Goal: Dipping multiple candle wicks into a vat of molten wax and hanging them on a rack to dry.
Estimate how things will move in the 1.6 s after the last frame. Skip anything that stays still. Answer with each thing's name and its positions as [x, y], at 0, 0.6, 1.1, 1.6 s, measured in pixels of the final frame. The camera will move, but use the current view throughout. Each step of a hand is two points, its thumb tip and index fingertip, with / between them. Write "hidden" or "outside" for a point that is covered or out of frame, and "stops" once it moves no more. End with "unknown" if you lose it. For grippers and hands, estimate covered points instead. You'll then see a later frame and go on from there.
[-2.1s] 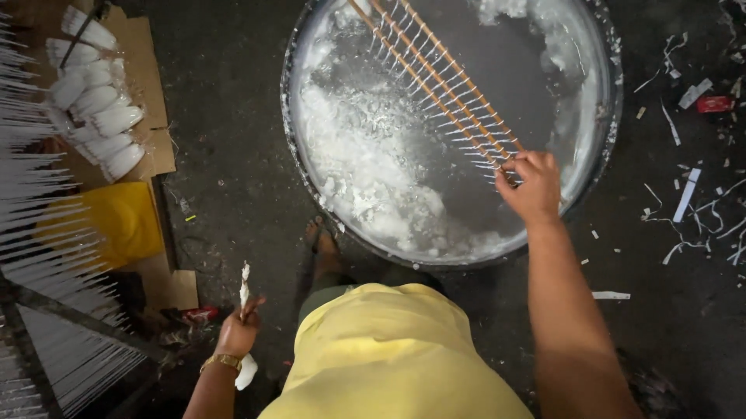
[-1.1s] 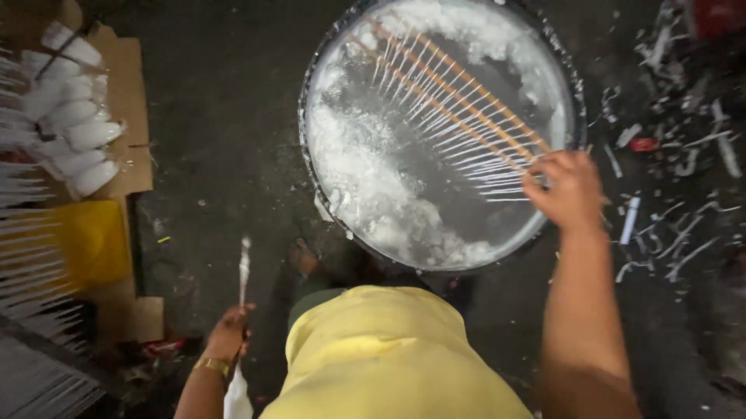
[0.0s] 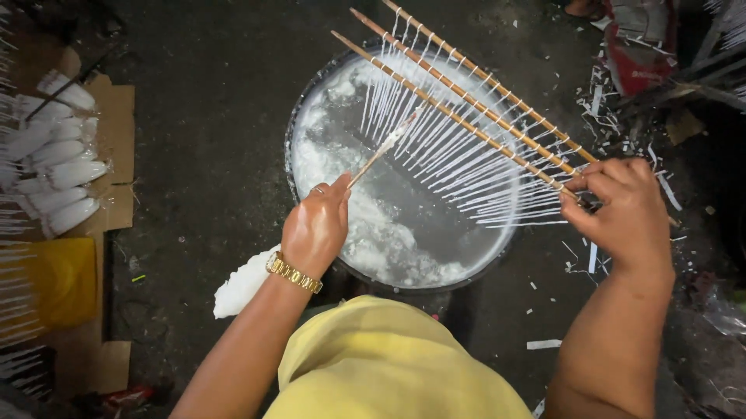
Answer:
wax-coated wooden stick: [382, 149] [299, 168] [266, 196] [249, 217]
bunch of three brown rods with wicks: [469, 105] [477, 114] [412, 136] [408, 146]
left hand: [345, 198]/[346, 173] [278, 223]/[281, 204] [252, 258]/[256, 239] [239, 282]/[238, 263]
right hand: [567, 195]/[572, 190] [539, 189]/[547, 189] [464, 205]/[471, 203] [452, 204]/[454, 202]

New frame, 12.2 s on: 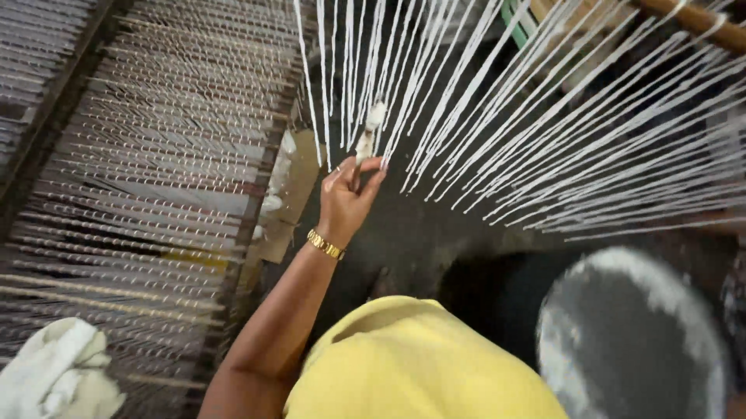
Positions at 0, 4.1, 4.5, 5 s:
wax-coated wooden stick: [367, 142] outside outside outside
left hand: [380, 174]/[380, 168] outside outside outside

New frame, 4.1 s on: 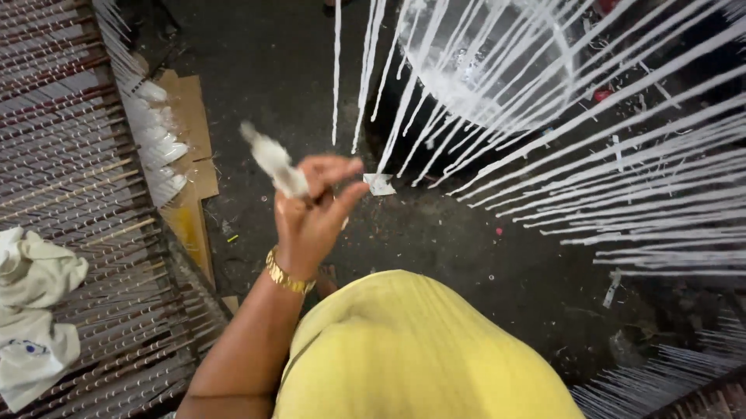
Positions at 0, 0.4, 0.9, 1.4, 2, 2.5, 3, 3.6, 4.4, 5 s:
wax-coated wooden stick: [275, 163] [365, 122] [345, 172] [461, 120] [456, 153] [456, 115] [449, 97] [343, 139] [369, 195] [368, 212]
bunch of one pale and two brown rods with wicks: hidden hidden hidden [505, 185] [502, 214] [506, 220] [521, 189] [620, 78] outside outside
left hand: [368, 189]/[361, 171] [398, 168]/[396, 153] [371, 191]/[379, 180] [386, 177]/[418, 135] [407, 192]/[427, 158] [396, 169]/[412, 127] [428, 164]/[446, 136] [340, 179]/[347, 167] [362, 215]/[366, 218] [379, 234]/[383, 228]

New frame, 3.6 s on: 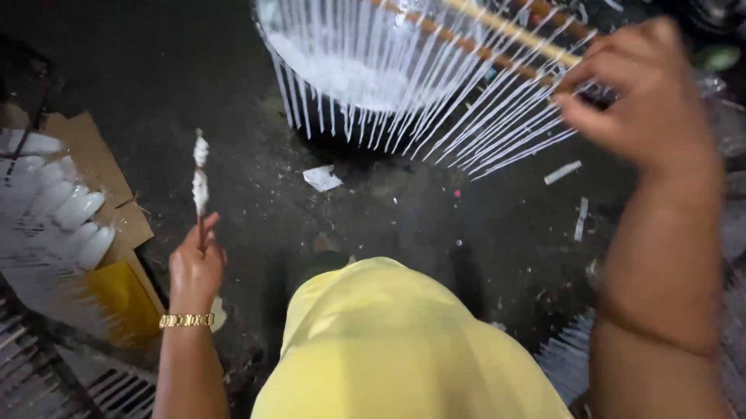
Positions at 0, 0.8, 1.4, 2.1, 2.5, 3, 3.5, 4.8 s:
wax-coated wooden stick: [199, 186] [288, 212] [289, 232] [304, 237] [304, 234] [288, 217] [333, 17] outside
bunch of one pale and two brown rods with wicks: [478, 47] outside outside outside [357, 6] outside outside outside
left hand: [208, 234]/[219, 214] [282, 239]/[290, 237] [304, 255]/[310, 245] [319, 254]/[326, 246] [322, 245]/[327, 242] [304, 248]/[307, 242] [314, 81]/[307, 64] [336, 22]/outside
right hand: [566, 94]/[572, 82] outside outside [421, 34]/[423, 31] [420, 41]/[422, 39] outside outside outside

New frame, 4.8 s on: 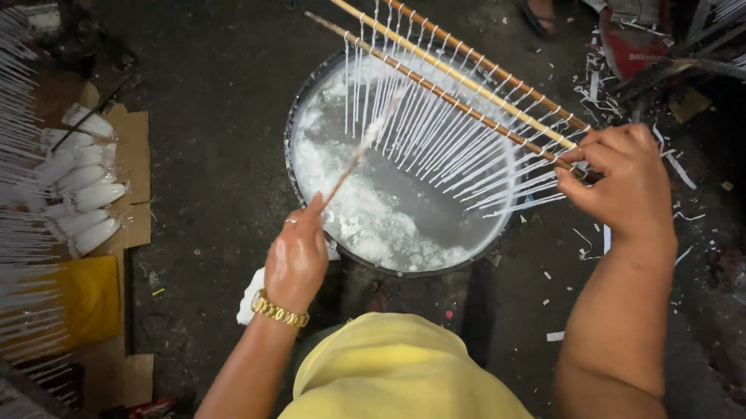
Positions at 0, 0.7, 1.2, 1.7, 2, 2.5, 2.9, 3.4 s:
wax-coated wooden stick: [362, 148] [363, 168] [312, 221] [280, 248] [283, 261] [270, 267] [274, 243] [323, 217]
bunch of one pale and two brown rods with wicks: [449, 81] [515, 62] [429, 110] [400, 123] [398, 133] [396, 138] [415, 112] [425, 104]
left hand: [320, 225]/[318, 196] [327, 217]/[330, 198] [281, 270]/[286, 255] [262, 307]/[262, 289] [265, 323]/[265, 304] [251, 333]/[252, 312] [252, 308]/[256, 289] [295, 266]/[299, 248]
right hand: [566, 169]/[565, 163] [613, 150]/[625, 146] [491, 178]/[499, 174] [460, 183]/[460, 184] [452, 190]/[454, 189] [444, 194]/[447, 190] [492, 171]/[494, 167] [515, 169]/[523, 163]

